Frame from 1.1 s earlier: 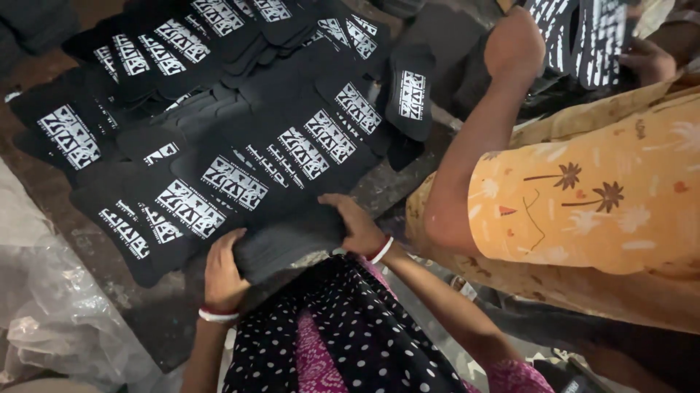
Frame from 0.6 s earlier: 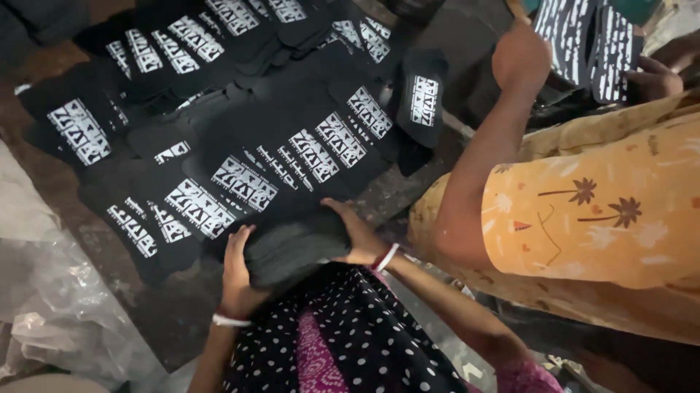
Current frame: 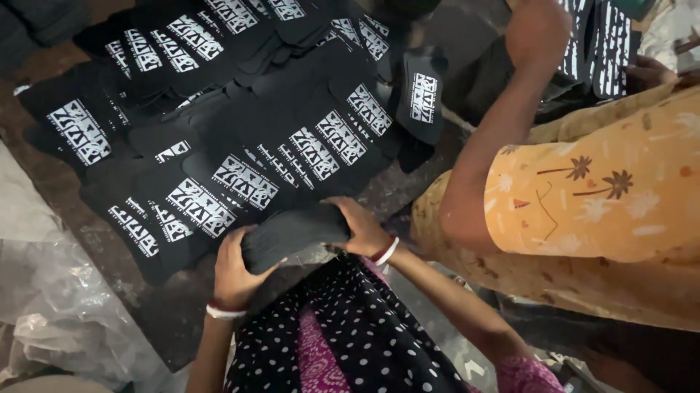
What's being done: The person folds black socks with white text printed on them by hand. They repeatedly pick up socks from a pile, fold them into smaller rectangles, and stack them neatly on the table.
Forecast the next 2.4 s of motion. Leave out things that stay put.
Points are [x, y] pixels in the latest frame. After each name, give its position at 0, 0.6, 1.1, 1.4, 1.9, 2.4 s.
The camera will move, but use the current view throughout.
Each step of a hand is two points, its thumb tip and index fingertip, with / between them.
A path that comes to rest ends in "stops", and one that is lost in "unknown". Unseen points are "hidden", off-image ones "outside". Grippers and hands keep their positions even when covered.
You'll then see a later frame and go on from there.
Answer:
stack of black printed socks: [294, 237] [291, 244] [286, 244] [288, 244] [256, 224] [312, 212]
left hand: [281, 259]/[247, 226] [286, 269]/[252, 232] [288, 268]/[253, 232] [279, 268]/[248, 231] [257, 238]/[255, 227] [308, 236]/[271, 199]
right hand: [324, 243]/[325, 199] [321, 268]/[311, 199] [297, 263]/[264, 209] [306, 260]/[281, 223] [280, 263]/[282, 207] [307, 234]/[299, 212]

